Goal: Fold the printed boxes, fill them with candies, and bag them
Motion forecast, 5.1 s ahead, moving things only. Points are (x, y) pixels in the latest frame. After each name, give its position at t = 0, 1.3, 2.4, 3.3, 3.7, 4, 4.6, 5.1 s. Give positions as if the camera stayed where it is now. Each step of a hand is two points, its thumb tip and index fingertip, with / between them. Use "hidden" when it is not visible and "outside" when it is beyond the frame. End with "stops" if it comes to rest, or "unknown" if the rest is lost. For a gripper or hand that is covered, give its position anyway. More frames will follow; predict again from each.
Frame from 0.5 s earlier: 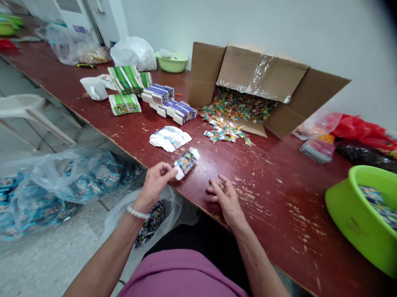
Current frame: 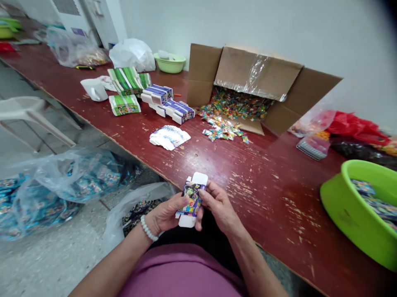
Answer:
small purple printed candy box: (191, 200) (196, 210) (191, 213) (182, 201) (174, 224) (160, 242) (190, 200) (189, 203)
small colorful candy packet: hidden hidden hidden (209, 137) (213, 149) (220, 159) (202, 189) hidden
left hand: (187, 199)/(201, 206) (200, 201)/(199, 193) (192, 193)/(200, 216) (185, 191)/(190, 190) (176, 224)/(181, 212) (158, 245)/(166, 234) (196, 202)/(198, 195) (192, 184)/(200, 196)
right hand: (199, 191)/(195, 186) (206, 193)/(206, 187) (198, 198)/(200, 201) (206, 145)/(206, 138) (215, 151)/(213, 149) (223, 158)/(226, 156) (206, 187)/(208, 180) (206, 187)/(205, 176)

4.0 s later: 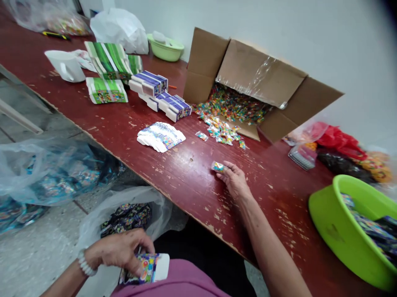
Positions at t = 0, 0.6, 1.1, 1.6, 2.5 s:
small purple printed candy box: (145, 268) (184, 221) (183, 224) (181, 229) (170, 229)
small colorful candy packet: (217, 167) (199, 206) hidden hidden hidden
left hand: (142, 274)/(152, 255) (192, 224)/(194, 213) (188, 202)/(196, 214) (185, 201)/(192, 210) (180, 205)/(190, 200)
right hand: (221, 166)/(224, 163) (205, 206)/(206, 195) (206, 207)/(203, 192) (191, 211)/(187, 207) (179, 229)/(176, 221)

